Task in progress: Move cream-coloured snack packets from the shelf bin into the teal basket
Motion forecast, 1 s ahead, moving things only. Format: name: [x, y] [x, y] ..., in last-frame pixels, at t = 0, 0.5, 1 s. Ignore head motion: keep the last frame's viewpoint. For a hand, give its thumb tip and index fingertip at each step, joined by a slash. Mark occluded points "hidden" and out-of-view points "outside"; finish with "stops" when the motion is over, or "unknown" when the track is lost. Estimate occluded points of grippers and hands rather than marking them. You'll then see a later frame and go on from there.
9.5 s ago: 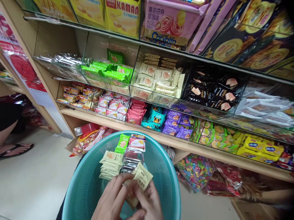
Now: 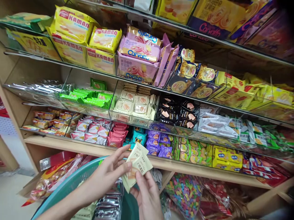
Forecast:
cream snack packet: [133, 160] [122, 158] [122, 164]
cream snack packet: [139, 167] [135, 176] [131, 174]
left hand: [134, 162]/[134, 146] [122, 156]/[125, 152] [122, 163]/[128, 158]
right hand: [138, 170]/[137, 160] [136, 176]/[138, 164] [132, 177]/[138, 163]

